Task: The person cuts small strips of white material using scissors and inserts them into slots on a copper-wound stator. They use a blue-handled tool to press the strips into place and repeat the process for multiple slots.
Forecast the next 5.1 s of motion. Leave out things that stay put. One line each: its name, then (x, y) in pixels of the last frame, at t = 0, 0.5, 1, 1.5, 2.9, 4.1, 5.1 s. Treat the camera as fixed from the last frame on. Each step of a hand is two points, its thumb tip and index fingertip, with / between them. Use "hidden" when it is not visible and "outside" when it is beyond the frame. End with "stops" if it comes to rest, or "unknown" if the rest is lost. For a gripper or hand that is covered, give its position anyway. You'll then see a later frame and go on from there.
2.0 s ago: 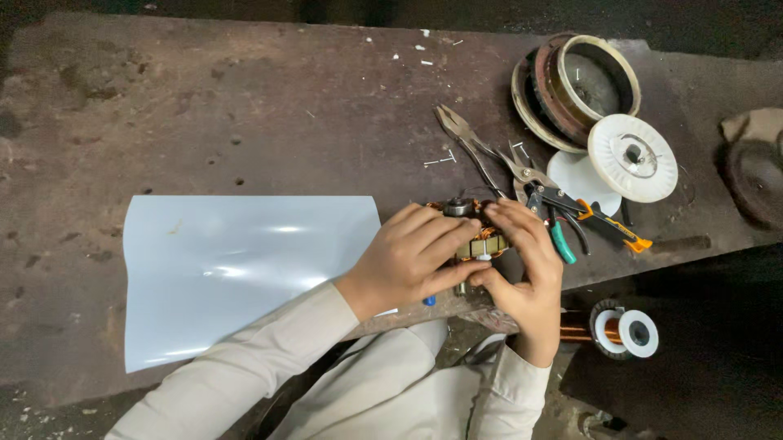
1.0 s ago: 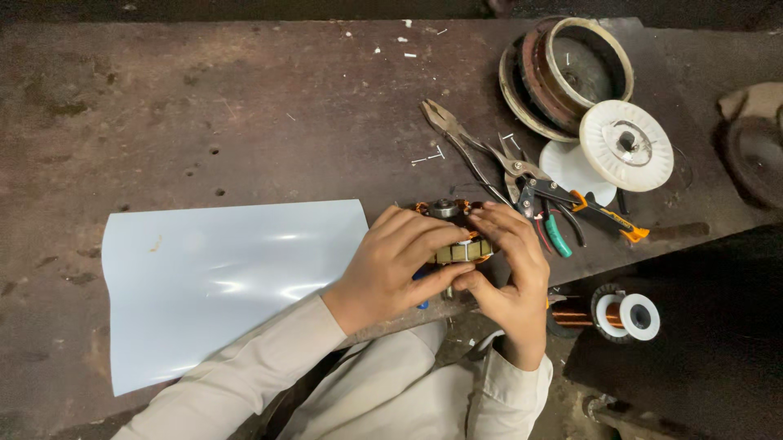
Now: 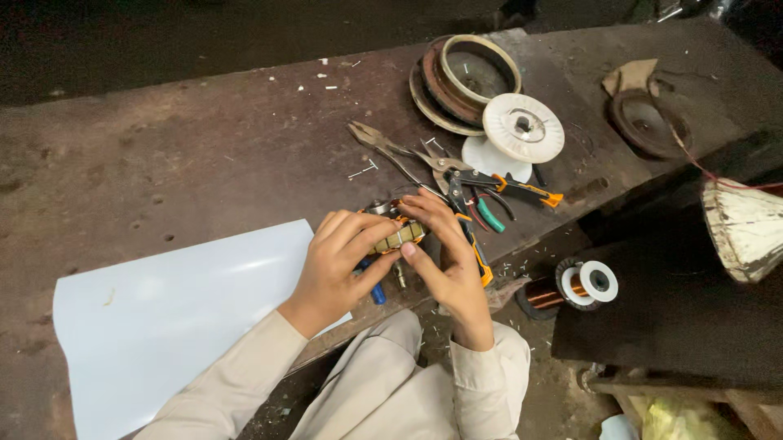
small white insulation strip: hidden hidden hidden hidden hidden (301, 263) (305, 248)
left hand: (397, 257)/(395, 227) (386, 254)/(382, 223) (339, 212)/(335, 193) (345, 202)/(335, 194) (248, 279)/(249, 266) (290, 269)/(295, 258) (294, 251)/(299, 243)
right hand: (405, 249)/(402, 211) (394, 244)/(393, 209) (417, 244)/(426, 214) (399, 409)/(401, 399) (271, 303)/(282, 297) (312, 267)/(314, 255) (306, 253)/(308, 244)

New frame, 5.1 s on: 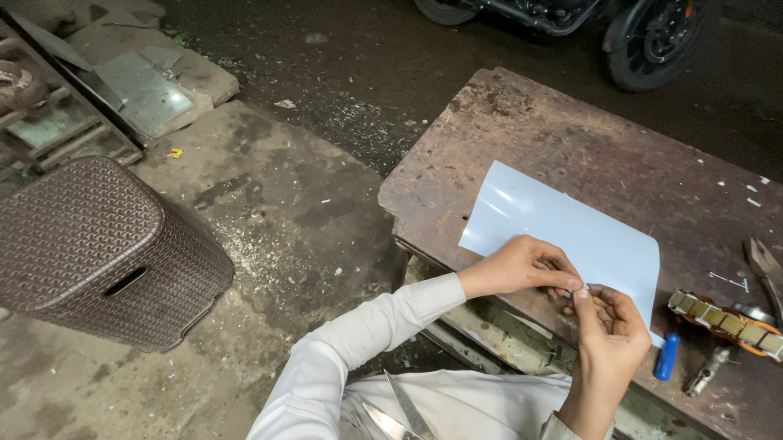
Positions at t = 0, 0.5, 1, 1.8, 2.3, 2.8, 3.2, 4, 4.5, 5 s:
small white insulation strip: (582, 288) (568, 282) (560, 288) (514, 260) (518, 262) (523, 276) (518, 279) (534, 289) (554, 292) (569, 294)
left hand: (573, 283)/(577, 281) (566, 274)/(563, 274) (553, 275)/(559, 276) (501, 259)/(508, 245) (502, 259)/(508, 249) (504, 274)/(509, 267) (504, 273)/(508, 270) (523, 287)/(527, 285) (545, 290)/(548, 285) (561, 291)/(564, 289)
right hand: (582, 292)/(588, 289) (568, 289)/(574, 281) (562, 296)/(570, 280) (515, 276)/(524, 265) (520, 274)/(527, 266) (528, 287)/(534, 283) (521, 290)/(527, 283) (536, 295)/(539, 292) (557, 298)/(556, 290) (567, 298)/(567, 295)

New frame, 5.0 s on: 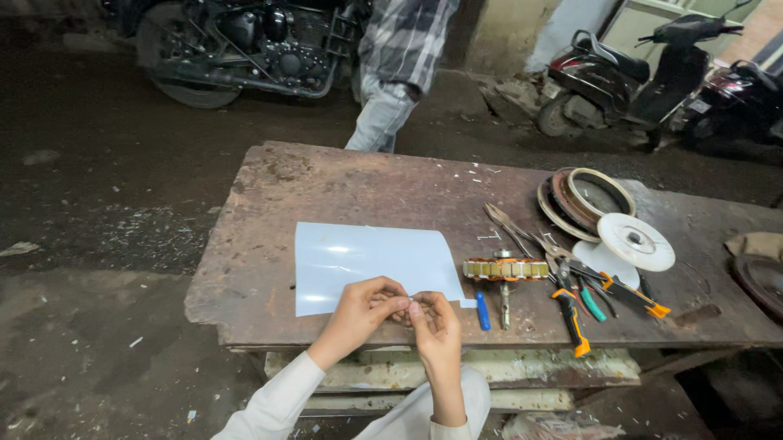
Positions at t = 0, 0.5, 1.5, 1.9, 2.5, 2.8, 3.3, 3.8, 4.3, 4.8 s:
small white insulation strip: (411, 299) (417, 294) (411, 278) (416, 288) (393, 318) (365, 350) (363, 352) (371, 355) stops
left hand: (404, 302)/(405, 298) (409, 295)/(410, 292) (412, 282)/(418, 275) (417, 297)/(422, 287) (390, 325)/(398, 312) (359, 351)/(362, 335) (354, 351)/(361, 336) (360, 354)/(368, 340) stops
right hand: (412, 304)/(411, 300) (418, 300)/(416, 293) (434, 346)/(443, 336) unknown

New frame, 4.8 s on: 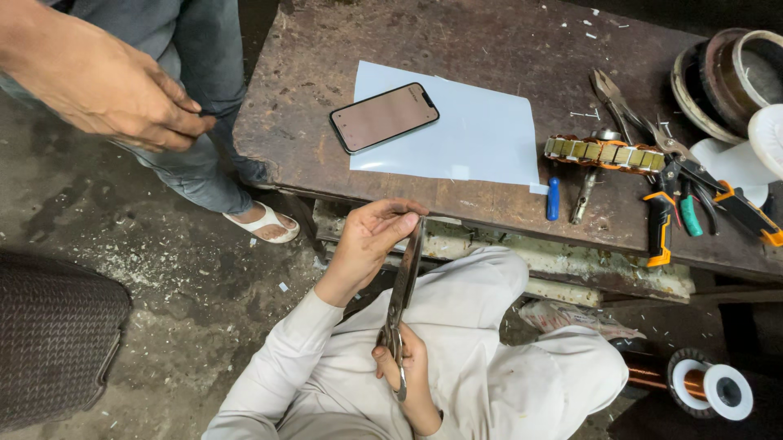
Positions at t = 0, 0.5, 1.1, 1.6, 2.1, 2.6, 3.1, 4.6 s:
large metal scissors: (395, 315) (394, 315) (405, 309) (439, 299) (436, 292) (439, 296) (437, 297) (411, 387)
small white insulation strip: (421, 221) (416, 215) (415, 217) (415, 219) (419, 241) (423, 242) (420, 248) (457, 285)
left hand: (412, 220)/(421, 209) (411, 219)/(416, 200) (408, 219)/(420, 204) (415, 230)/(419, 209) (421, 248)/(426, 227) (421, 252)/(424, 233) (424, 254)/(428, 235) (444, 283)/(452, 276)
right hand: (372, 345)/(378, 340) (379, 350)/(377, 341) (396, 347)/(385, 339) (402, 312)/(427, 309) (402, 307)/(436, 317) (402, 315)/(438, 327) (396, 319)/(436, 323) (465, 405)/(469, 380)

